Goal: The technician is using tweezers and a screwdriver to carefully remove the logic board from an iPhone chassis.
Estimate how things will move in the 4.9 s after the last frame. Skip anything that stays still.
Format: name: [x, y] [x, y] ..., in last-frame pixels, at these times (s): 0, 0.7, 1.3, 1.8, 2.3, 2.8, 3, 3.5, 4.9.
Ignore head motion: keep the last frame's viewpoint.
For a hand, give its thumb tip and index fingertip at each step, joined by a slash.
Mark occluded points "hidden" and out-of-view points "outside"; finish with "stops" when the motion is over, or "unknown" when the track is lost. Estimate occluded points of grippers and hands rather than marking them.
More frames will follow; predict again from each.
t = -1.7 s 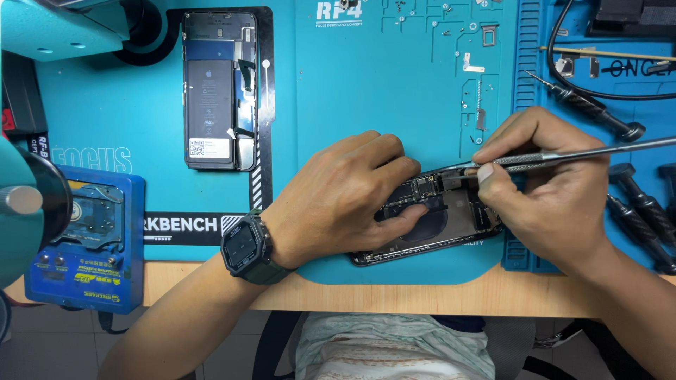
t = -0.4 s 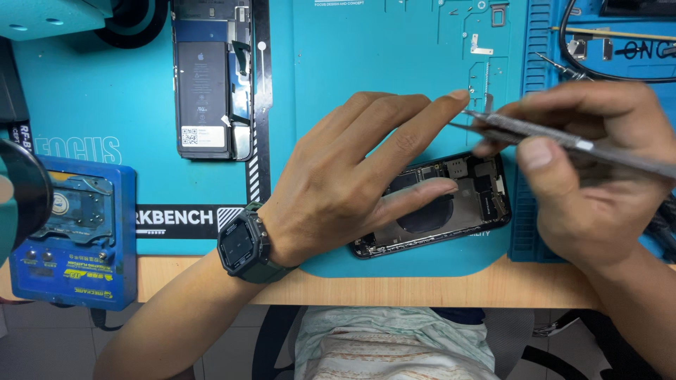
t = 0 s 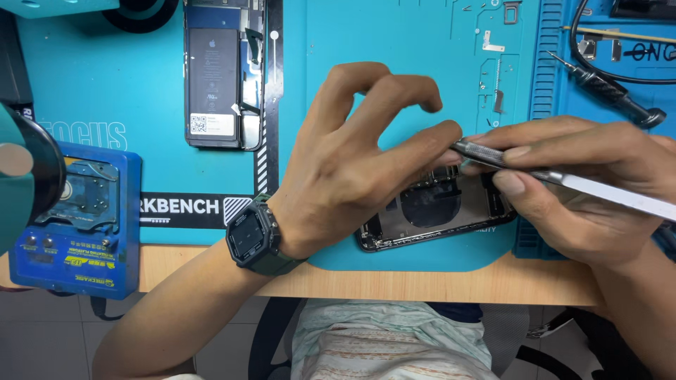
metal tweezers: [565, 182] [589, 179] [533, 173] [531, 174] [532, 173] [540, 175] stops
left hand: [460, 143]/[446, 134] [458, 197]/[436, 167] [445, 182]/[412, 182] [443, 174]/[412, 182] [443, 178]/[412, 181] [444, 178]/[411, 183] stops
right hand: [503, 174]/[519, 155] [524, 174]/[520, 157] [491, 159]/[492, 170] [496, 156]/[488, 168] [497, 157]/[488, 169] [500, 163]/[492, 172] stops

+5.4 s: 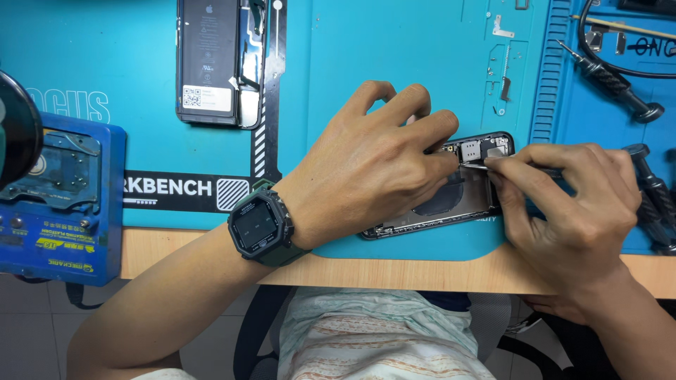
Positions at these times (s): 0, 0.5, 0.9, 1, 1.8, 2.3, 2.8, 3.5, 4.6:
metal tweezers: [547, 171] [544, 171] [538, 173] [537, 174] [546, 172] [543, 175] [541, 174] [545, 173] [562, 172]
left hand: [451, 160]/[421, 172] [454, 160]/[420, 170] [453, 161]/[423, 168] [452, 159]/[423, 169] [454, 162]/[422, 172] [453, 161]/[423, 168] [453, 162]/[424, 169] [454, 157]/[421, 171] [433, 136]/[429, 158]
right hand: [506, 152]/[497, 163] [512, 152]/[496, 163] [514, 156]/[495, 165] [514, 157]/[494, 164] [504, 151]/[496, 162] [510, 156]/[496, 165] [511, 155]/[495, 165] [504, 152]/[495, 163] [513, 158]/[508, 155]

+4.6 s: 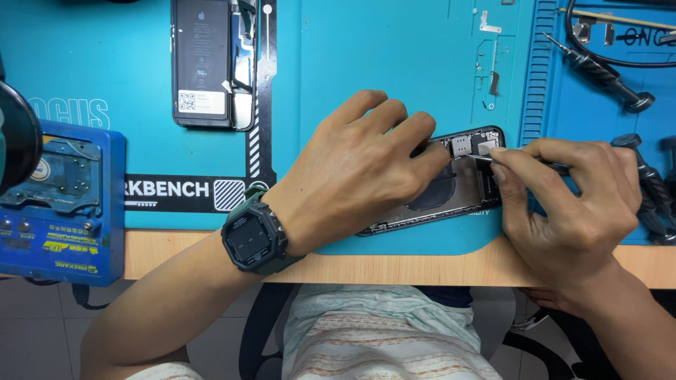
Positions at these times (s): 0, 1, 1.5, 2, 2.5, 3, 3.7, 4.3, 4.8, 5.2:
metal tweezers: [551, 167] [582, 171] [543, 162] [510, 127] [485, 149] [530, 124] [523, 141] [478, 161] [487, 168] [475, 166]
open iPhone chassis with logic board: [430, 182] [455, 186] [449, 188] [449, 189] [451, 185] [436, 182] stops
left hand: [422, 135]/[418, 157] [423, 152]/[429, 171] [431, 147]/[429, 165] [432, 149]/[428, 166] [423, 148]/[424, 166] [406, 178]/[394, 144] [389, 171]/[400, 160] [387, 168]/[396, 138] [386, 164]/[387, 126] [386, 164]/[387, 132]
right hand: [503, 154]/[498, 152] [523, 155]/[525, 151] [514, 157]/[520, 142] [481, 154]/[474, 116] [473, 156]/[464, 132] [497, 128]/[499, 97] [477, 147]/[493, 103] [409, 166]/[424, 147] [409, 166]/[424, 155] [409, 168]/[422, 153]

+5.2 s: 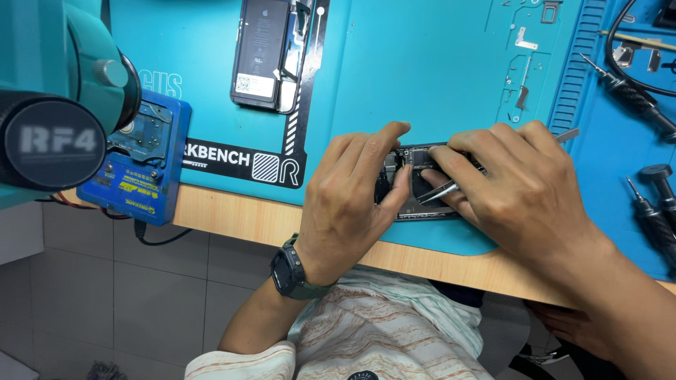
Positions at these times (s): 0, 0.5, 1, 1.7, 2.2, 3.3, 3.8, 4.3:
metal tweezers: [488, 170] [493, 170] [616, 111] [618, 86] [608, 87] [600, 98] [629, 87] [592, 153]
left hand: [403, 157]/[406, 128] [403, 159]/[409, 139] [397, 163]/[410, 166] [393, 172]/[415, 160] [395, 177]/[382, 185] [396, 166]/[408, 168] [415, 224]/[405, 172] [400, 236]/[403, 184]
right hand: [426, 164]/[440, 153] [432, 149]/[452, 156] [606, 130]/[594, 80] [599, 123]/[623, 58] [603, 112]/[613, 55] [592, 117]/[605, 61] [608, 107]/[623, 78] [657, 290]/[658, 299]

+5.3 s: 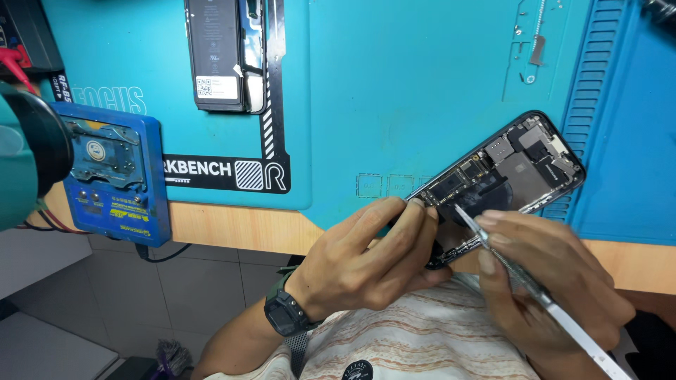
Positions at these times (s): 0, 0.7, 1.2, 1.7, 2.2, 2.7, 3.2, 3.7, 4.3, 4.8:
metal tweezers: [537, 290] [520, 269] [518, 269] [521, 261] [517, 268] [522, 264] [525, 263] [558, 259] [517, 289] [530, 286]
open iPhone chassis with logic board: [490, 194] [481, 184] [477, 183] [476, 183] [478, 183] [478, 183] [477, 183] [480, 185] [491, 193] [495, 197]
left hand: [451, 273]/[432, 217] [438, 269]/[430, 218] [434, 267]/[429, 216] [437, 269]/[429, 214] [437, 268]/[429, 217] [436, 269]/[428, 216] [435, 271]/[428, 216] [442, 271]/[435, 210] [465, 266]/[434, 206] [466, 282]/[447, 213]
right hand: [477, 257]/[483, 233] [464, 233]/[458, 229] [463, 234]/[460, 224] [468, 234]/[470, 231] [462, 233]/[468, 231] [460, 225]/[456, 220] [458, 225]/[456, 221] [509, 234]/[508, 211] [473, 249]/[478, 247] [484, 245]/[497, 240]

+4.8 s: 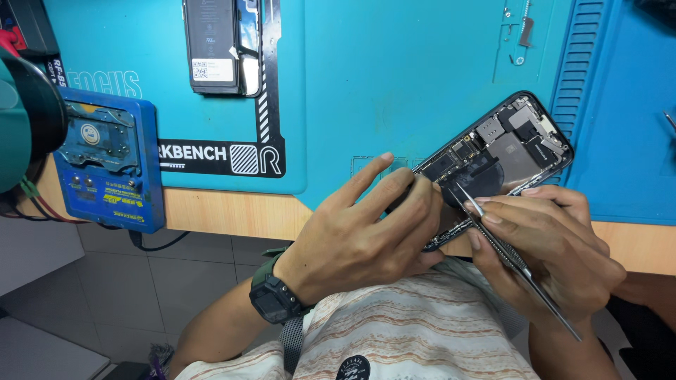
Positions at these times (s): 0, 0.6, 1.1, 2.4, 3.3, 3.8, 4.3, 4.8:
metal tweezers: [518, 264] [515, 261] [565, 234] [540, 234] [530, 237] [531, 234] [608, 238] [642, 58]
left hand: [454, 255]/[436, 192] [450, 241]/[432, 200] [475, 171]/[455, 151] [467, 152]/[479, 135] [463, 151]/[463, 167] [471, 152]/[458, 174] [463, 150]/[451, 154] [448, 154]/[442, 155]
right hand: [473, 225]/[485, 219] [469, 225]/[479, 220] [512, 194]/[537, 188] [498, 181]/[514, 180] [498, 188]/[512, 186] [501, 189]/[519, 188] [539, 193]/[567, 180] [543, 81]/[536, 87]

